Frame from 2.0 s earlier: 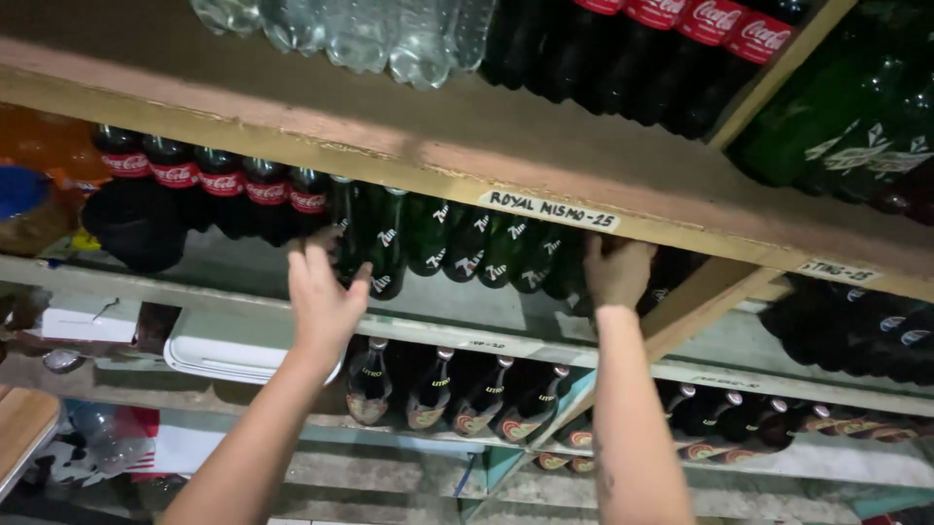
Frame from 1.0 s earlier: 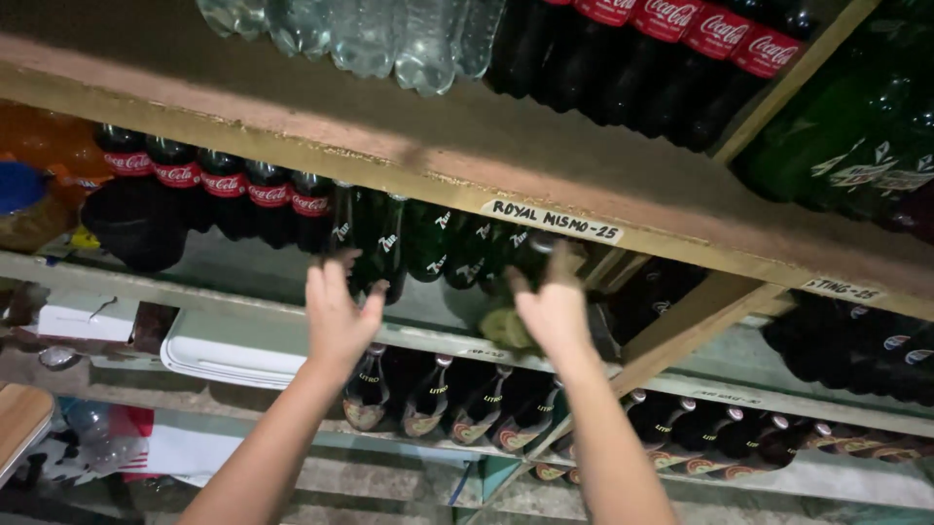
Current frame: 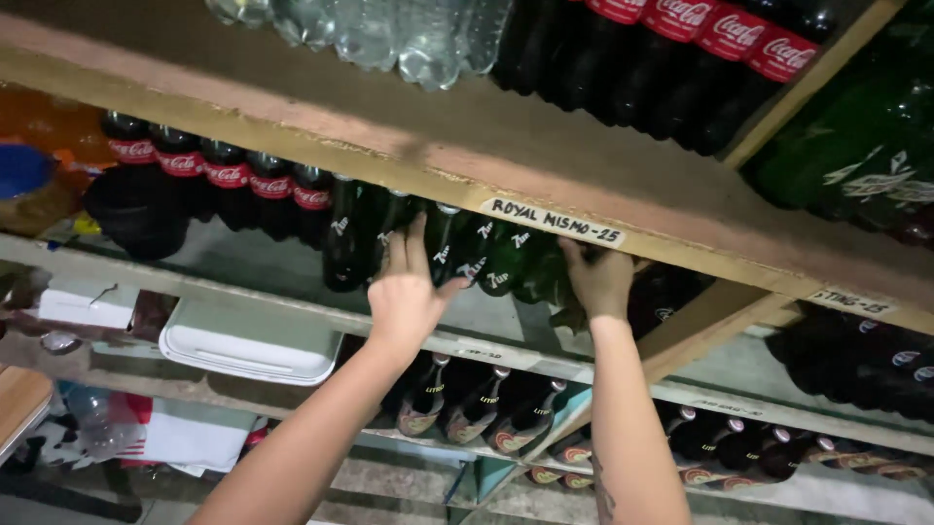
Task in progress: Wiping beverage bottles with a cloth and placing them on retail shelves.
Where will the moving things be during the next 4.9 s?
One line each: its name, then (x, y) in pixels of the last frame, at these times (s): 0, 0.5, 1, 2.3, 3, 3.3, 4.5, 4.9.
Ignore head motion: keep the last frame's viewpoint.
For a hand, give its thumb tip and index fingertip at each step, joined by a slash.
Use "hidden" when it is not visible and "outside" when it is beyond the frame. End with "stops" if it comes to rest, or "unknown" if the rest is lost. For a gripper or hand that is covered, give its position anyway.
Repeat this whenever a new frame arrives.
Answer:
olive green cloth: (569, 309) (550, 301) (472, 297) (493, 346) (491, 345) (485, 346) (491, 338) (491, 337)
green glass 7up bottle: (388, 241) (380, 253) (387, 248) (402, 245) (397, 244) (389, 239) (397, 232) (408, 239)
green glass 7up bottle: (576, 270) (559, 276) (482, 264) (501, 283) (501, 267) (498, 267) (506, 257) (507, 257)
left hand: (463, 289)/(421, 220) (431, 281)/(420, 222) (427, 289)/(426, 223) (506, 255)/(484, 223) (459, 234)/(428, 207) (460, 228)/(434, 213) (414, 203)/(382, 188) (431, 216)/(400, 196)
right hand: (560, 243)/(582, 239) (550, 248)/(571, 242) (476, 248)/(499, 247) (486, 316)/(511, 277) (487, 290)/(521, 272) stops

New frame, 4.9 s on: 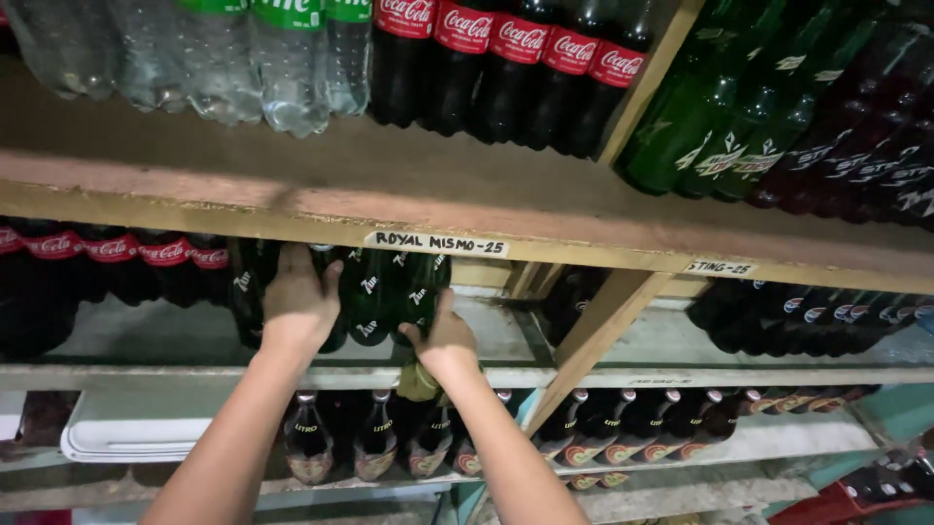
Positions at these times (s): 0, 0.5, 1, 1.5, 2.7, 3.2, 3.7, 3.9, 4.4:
olive green cloth: (417, 379) (413, 384) (417, 387) (418, 391) (497, 360) (558, 385) (633, 332) (636, 328) hidden
green glass 7up bottle: (251, 289) (236, 295) (245, 291) (269, 297) (312, 303) stops
green glass 7up bottle: (420, 298) (413, 299) (416, 300) (419, 306) (440, 305) stops
glass Coca-Cola bottle: hidden hidden hidden hidden hidden (636, 299) (610, 310) (645, 312) (688, 397)
left hand: (338, 269)/(305, 253) (340, 269)/(300, 242) (277, 327)/(223, 296) (301, 324)/(244, 292) (437, 423)/(423, 381) (465, 379)/(460, 340) (558, 285)/(552, 277) (594, 319)/(600, 317) (652, 414)/(638, 365)
right hand: (403, 327)/(436, 304) (397, 332)/(430, 310) (400, 333)/(433, 310) (404, 338)/(444, 310) (461, 365)/(475, 367) (598, 360)/(604, 358) (610, 279)/(624, 268) (640, 295)/(651, 286) (666, 414)/(682, 373)

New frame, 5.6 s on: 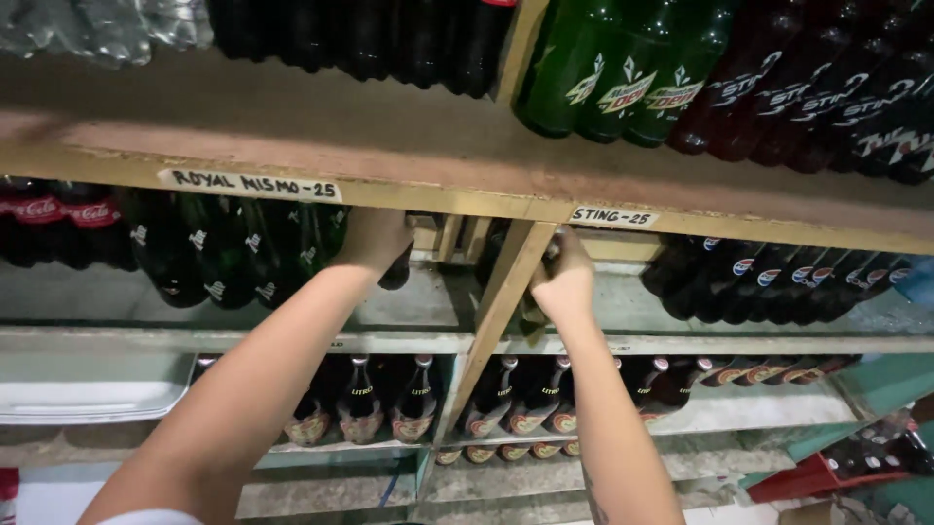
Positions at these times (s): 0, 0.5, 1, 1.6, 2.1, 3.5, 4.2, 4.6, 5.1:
olive green cloth: (534, 314) (618, 404) (431, 319) (405, 345) (566, 326) (433, 356) (539, 439) (573, 359) (543, 323)
glass Coca-Cola bottle: (546, 270) (592, 336) (409, 262) (411, 236) (423, 232) stops
glass Coca-Cola bottle: hidden hidden hidden hidden (536, 248) (428, 296) (380, 272) stops
left hand: (421, 229)/(396, 188) (433, 224)/(416, 193) (438, 232)/(428, 211) (454, 232)/(442, 208) (453, 228)/(441, 211) (420, 338)/(406, 271) (397, 293)/(353, 269) (397, 307)/(360, 280) (396, 306)/(358, 277)
right hand: (526, 248)/(540, 230) (599, 353)/(611, 310) (422, 269)/(444, 245) (409, 312)/(419, 275) (575, 275)/(595, 259) (428, 294)/(449, 269) (518, 365)/(510, 355) (570, 305)/(578, 304) (538, 255)/(549, 235)

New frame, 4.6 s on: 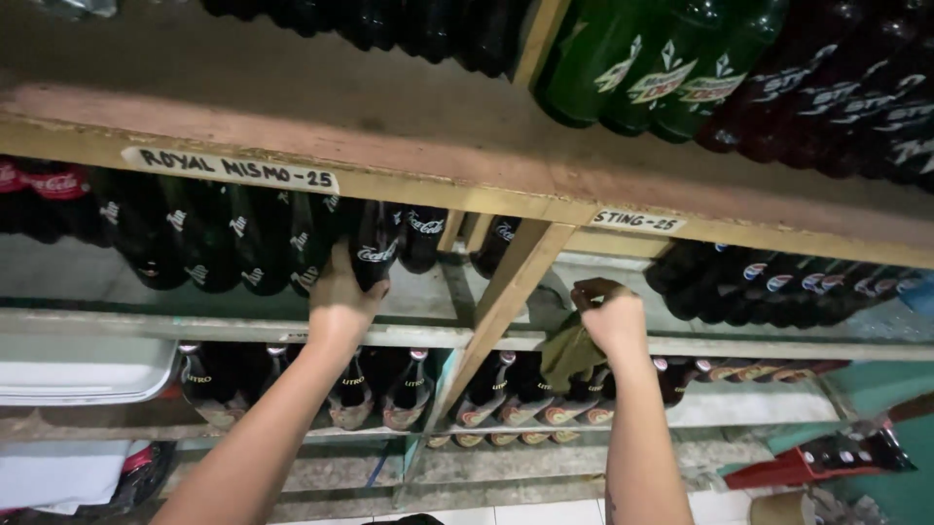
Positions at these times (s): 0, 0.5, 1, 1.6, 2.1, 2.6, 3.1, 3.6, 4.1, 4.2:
olive green cloth: (571, 351) (543, 313) (523, 326) (496, 343) (524, 341) (411, 370) (426, 351) (552, 400) (538, 367) (540, 362)
glass Coca-Cola bottle: (374, 248) (367, 248) (355, 246) (343, 261) (343, 261) (373, 260) (402, 262) (361, 250) stops
glass Coca-Cola bottle: (496, 244) (496, 244) (472, 249) (431, 268) (416, 260) (437, 263) (446, 262) (408, 252) stops
left hand: (386, 288)/(348, 255) (386, 286)/(346, 251) (373, 286)/(330, 235) (435, 311)/(403, 273) (425, 299)/(389, 264) (390, 303)/(346, 256) (406, 295)/(377, 253) (347, 316)/(326, 288) (403, 353)/(412, 336) (407, 354)/(417, 342)
right hand: (572, 294)/(580, 294) (543, 240)/(556, 219) (479, 281)/(485, 245) (431, 300)/(432, 260) (526, 300)/(533, 299) (416, 311)/(463, 265) (426, 290)/(468, 270) (542, 319)/(552, 323) (528, 299)/(551, 290) (522, 298)/(554, 294)

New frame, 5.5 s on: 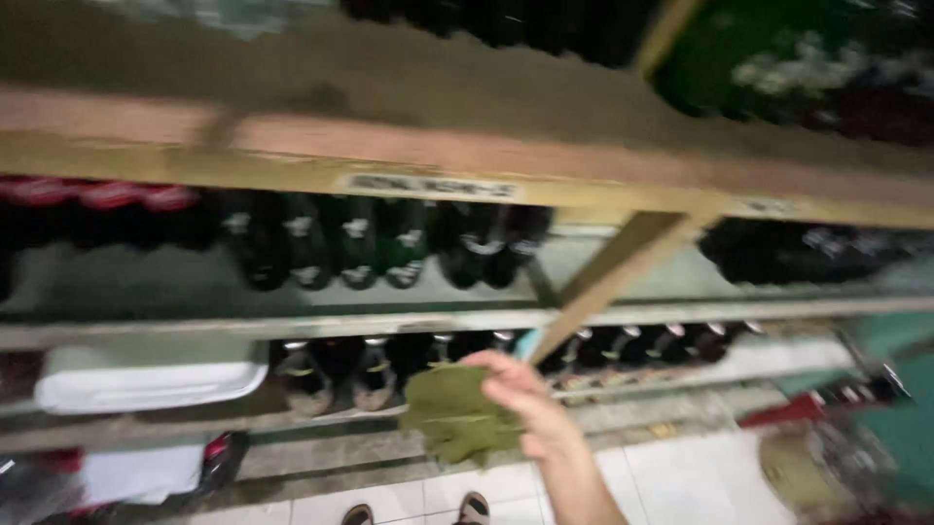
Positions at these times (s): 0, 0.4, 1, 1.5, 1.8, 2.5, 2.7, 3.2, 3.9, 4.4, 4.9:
olive green cloth: (460, 413) (646, 259) (632, 253) (578, 236) (595, 247) (544, 251) (610, 247) (565, 255) (861, 391) outside outside
right hand: (482, 387)/(466, 363) (676, 239)/(696, 234) (620, 258)/(622, 233) (604, 258)/(598, 250) (564, 238)/(570, 225) (534, 284)/(537, 278) (635, 266)/(639, 263) (559, 270)/(551, 245) (906, 392)/(899, 348) outside outside

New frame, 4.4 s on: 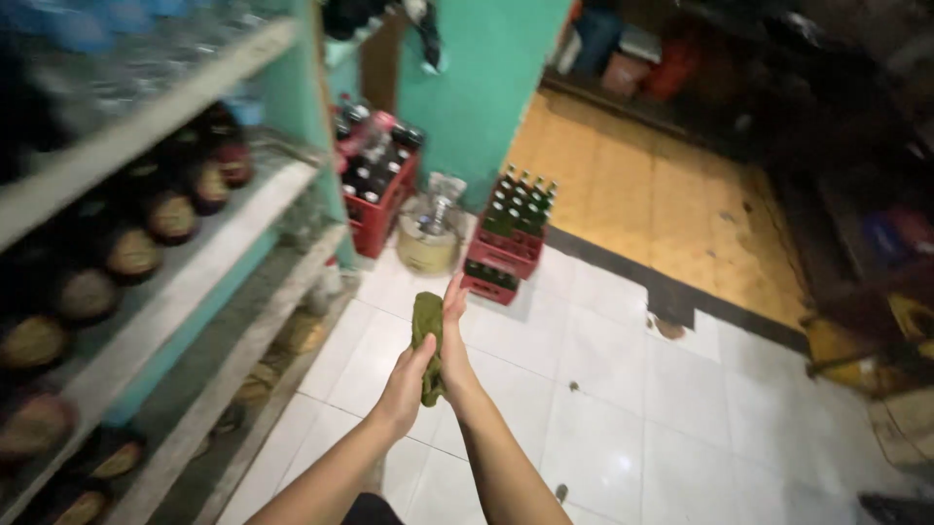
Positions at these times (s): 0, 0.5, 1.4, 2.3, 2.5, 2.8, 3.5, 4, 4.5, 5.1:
olive green cloth: (428, 343) (507, 247) (530, 273) (466, 206) (440, 180) (368, 120) outside outside outside outside
green glass soda bottle: hidden hidden (484, 265) (457, 229) (405, 204) (333, 225) outside outside outside outside
green glass soda bottle: hidden hidden (506, 271) (466, 230) (426, 198) (359, 176) outside outside outside outside
left hand: (428, 339)/(445, 340) (494, 227)/(484, 230) (489, 271)/(487, 258) (461, 230)/(449, 224) (410, 202)/(394, 200) (323, 189)/(289, 198) outside unknown
right hand: (457, 296)/(454, 268) (514, 227)/(515, 211) (498, 270)/(502, 260) (479, 226)/(468, 211) (450, 186)/(433, 170) (368, 138)/(349, 126) outside outside unknown

